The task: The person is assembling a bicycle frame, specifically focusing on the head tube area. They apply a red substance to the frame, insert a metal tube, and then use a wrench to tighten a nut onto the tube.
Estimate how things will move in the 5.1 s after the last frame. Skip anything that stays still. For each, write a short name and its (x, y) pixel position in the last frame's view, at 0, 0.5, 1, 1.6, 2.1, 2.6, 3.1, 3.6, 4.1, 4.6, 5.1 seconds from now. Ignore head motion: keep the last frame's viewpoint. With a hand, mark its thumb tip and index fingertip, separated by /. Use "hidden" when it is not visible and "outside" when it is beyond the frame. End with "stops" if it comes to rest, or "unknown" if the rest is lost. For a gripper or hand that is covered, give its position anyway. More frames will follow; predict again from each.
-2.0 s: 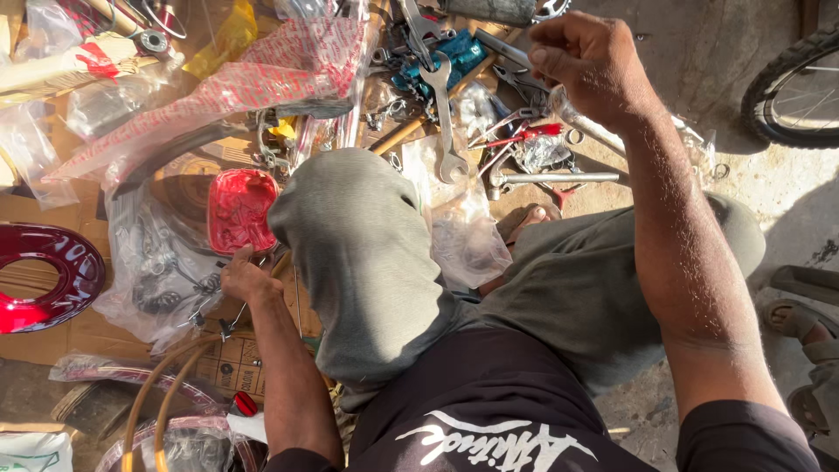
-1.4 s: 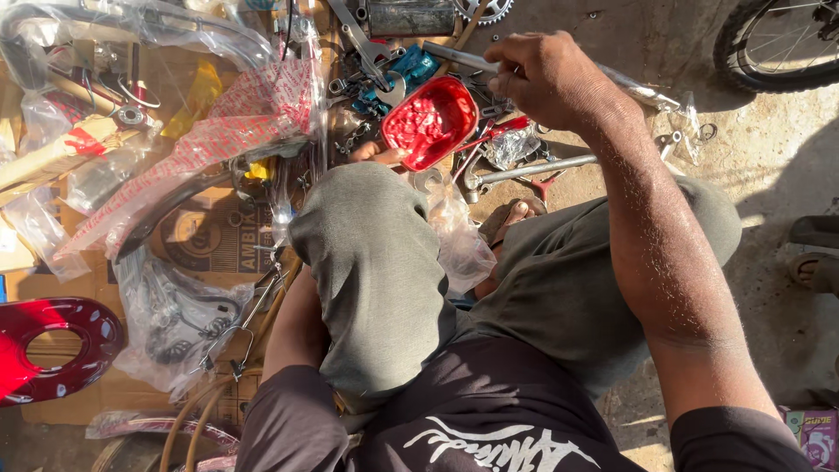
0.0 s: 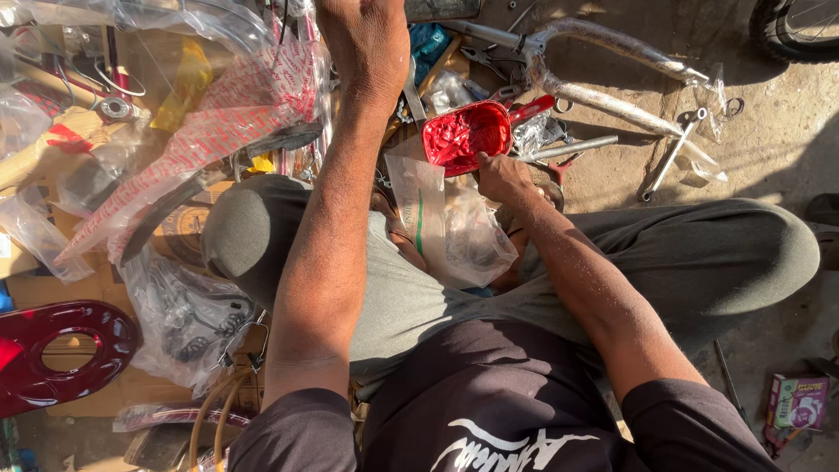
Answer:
right hand: (483, 169)/(485, 158) (501, 103)/(508, 50) (477, 64)/outside (448, 65)/(466, 6) (456, 51)/outside (450, 62)/outside (461, 50)/outside (483, 174)/(492, 143) (482, 172)/(470, 152) (459, 67)/outside (448, 69)/outside

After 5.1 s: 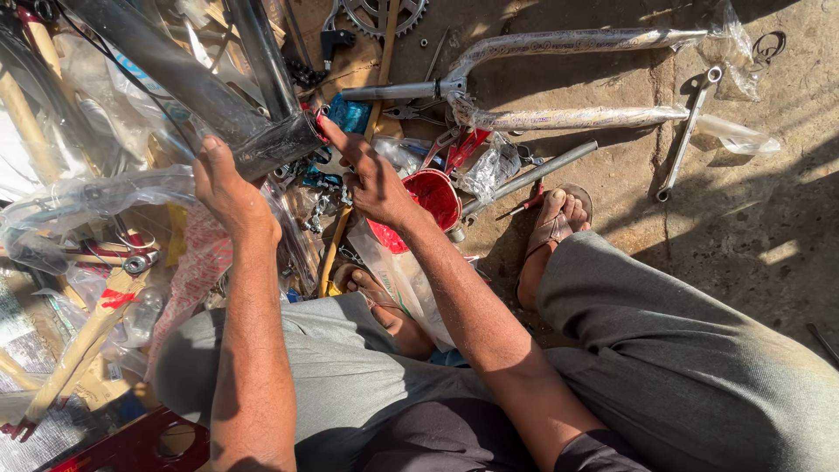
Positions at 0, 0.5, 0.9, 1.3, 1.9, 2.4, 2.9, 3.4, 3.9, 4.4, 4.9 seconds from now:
left hand: (209, 141)/(225, 141) (211, 143)/(224, 140) (208, 143)/(222, 143) (210, 143)/(223, 143) (209, 139)/(222, 139) (210, 141)/(225, 142) (211, 142)/(222, 143) (206, 143)/(219, 141) (186, 156)/(200, 148) (168, 173)/(179, 159) (181, 166)/(191, 146)
right hand: (358, 176)/(326, 117) (364, 148)/(350, 130) (360, 146)/(339, 138) (357, 152)/(321, 116) (328, 199)/(322, 134) (324, 190)/(322, 119) (324, 174)/(329, 109) (309, 176)/(308, 112) (365, 167)/(341, 105) (374, 157)/(369, 96) (388, 171)/(397, 95)

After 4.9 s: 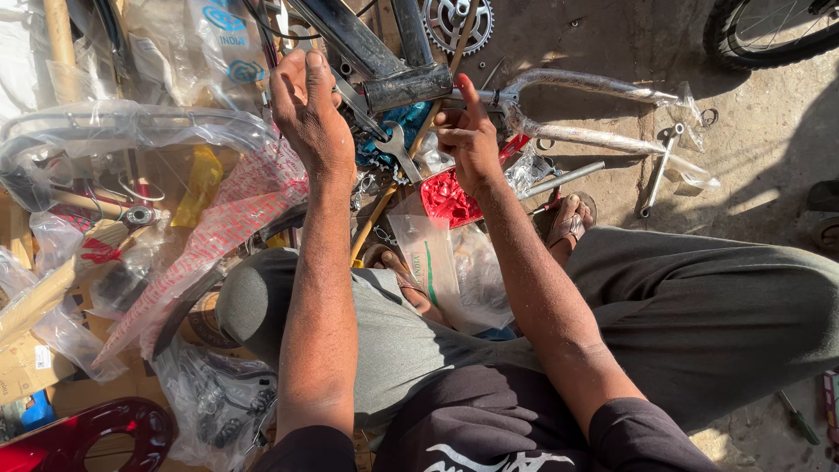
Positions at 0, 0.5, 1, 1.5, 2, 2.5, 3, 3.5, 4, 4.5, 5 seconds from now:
left hand: (314, 64)/(311, 58) (314, 75)/(314, 66) (319, 86)/(308, 79) (264, 101)/(273, 93) (244, 98)/(261, 95) (249, 92)/(268, 90) (244, 94)/(263, 86) (232, 88)/(267, 98) (234, 91)/(255, 93) (227, 92)/(259, 107) (217, 90)/(244, 101)
right hand: (446, 141)/(465, 83) (473, 147)/(474, 119) (498, 230)/(470, 203) (495, 225)/(486, 204) (433, 67)/(371, 88) (413, 30)/(389, 65) (439, 51)/(405, 80) (439, 25)/(408, 63) (421, 120)/(406, 88) (412, 138)/(407, 102) (409, 163)/(406, 102)

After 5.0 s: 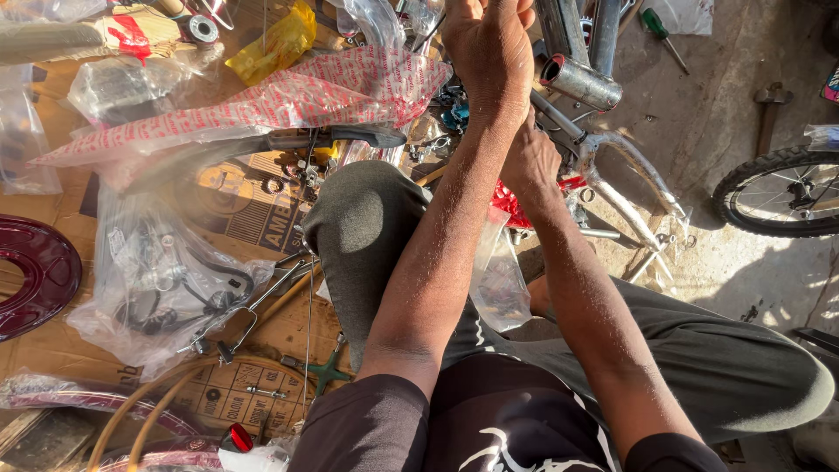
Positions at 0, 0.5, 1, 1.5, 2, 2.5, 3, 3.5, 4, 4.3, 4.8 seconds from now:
silver bicycle fork: (591, 149) (591, 149) (591, 149) (639, 169) outside (603, 20) (386, 31) (412, 47) (411, 51) (410, 55) (415, 59)
left hand: outside outside/(510, 9) (538, 8)/(532, 1) (563, 15)/(556, 7) (676, 108)/(640, 160) (598, 101)/(586, 64) (448, 37)/(439, 45) (471, 50)/(466, 59) (470, 59)/(463, 67) (466, 63)/(460, 70) (471, 68)/(464, 78)
right hand: (500, 151)/(537, 99) (530, 197)/(531, 171) (596, 191)/(624, 153) (639, 187)/(661, 138) (793, 134)/outside (769, 89)/(818, 18) (545, 251)/(536, 214) (527, 251)/(517, 217) (552, 181)/(542, 140) (559, 173)/(537, 137) (523, 219)/(520, 166)

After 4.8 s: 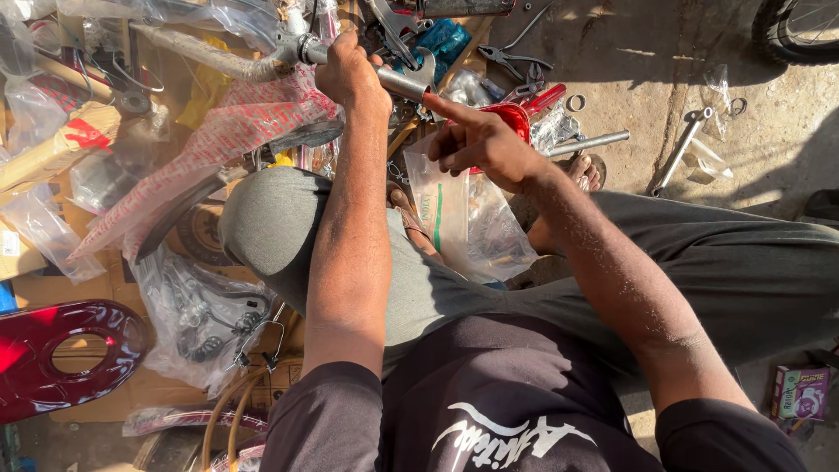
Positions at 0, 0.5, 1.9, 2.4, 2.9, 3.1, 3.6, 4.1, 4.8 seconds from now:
silver bicycle fork: (287, 50) (288, 56) (278, 62) (261, 57) (264, 53) (258, 56) (148, 69) (174, 114) (205, 92)
left hand: (350, 31)/(352, 42) (342, 23)/(350, 41) (329, 30)/(339, 49) (312, 33)/(315, 52) (314, 28)/(319, 47) (309, 28)/(314, 46) (181, 77)/(206, 97) (234, 97)/(239, 95) (271, 54)/(280, 59)
right hand: (452, 160)/(429, 108) (502, 198)/(488, 159) (455, 121)/(418, 128) (385, 168)/(382, 74) (391, 156)/(385, 77) (368, 229)/(357, 127) (458, 161)/(386, 75) (366, 193)/(301, 51) (361, 112)/(347, 43)

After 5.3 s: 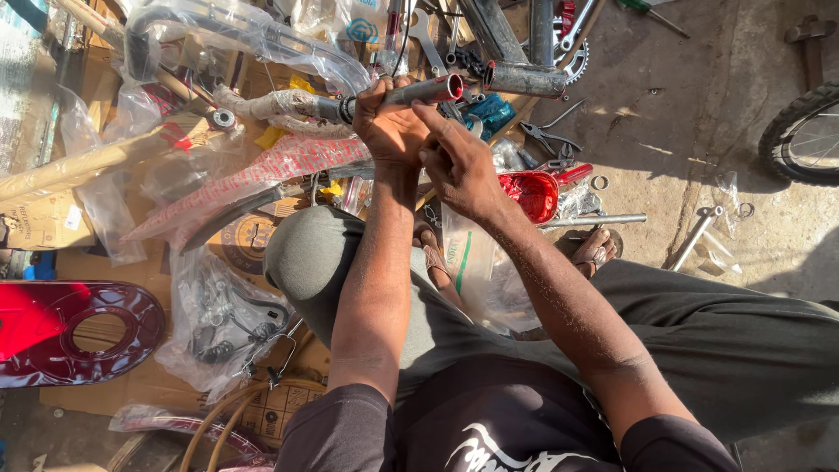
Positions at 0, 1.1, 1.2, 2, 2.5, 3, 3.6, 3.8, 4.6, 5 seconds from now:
silver bicycle fork: (317, 109) (467, 143) (483, 143) (323, 73) (330, 83) (329, 83) (338, 73) (338, 73) (354, 71) (401, 71)
left hand: (375, 88)/(381, 90) (422, 133)/(436, 80) (443, 135)/(440, 107) (256, 70)/(265, 59) (274, 79)/(285, 63) (277, 77)/(287, 58) (281, 61)/(290, 47) (283, 62)/(293, 43) (301, 57)/(312, 45) (354, 39)/(365, 42)
right hand: (429, 154)/(420, 105) (475, 171)/(491, 88) (481, 172)/(501, 78) (539, 90)/(555, 77) (538, 94)/(567, 74) (535, 96)/(566, 77) (531, 99)/(566, 80) stops

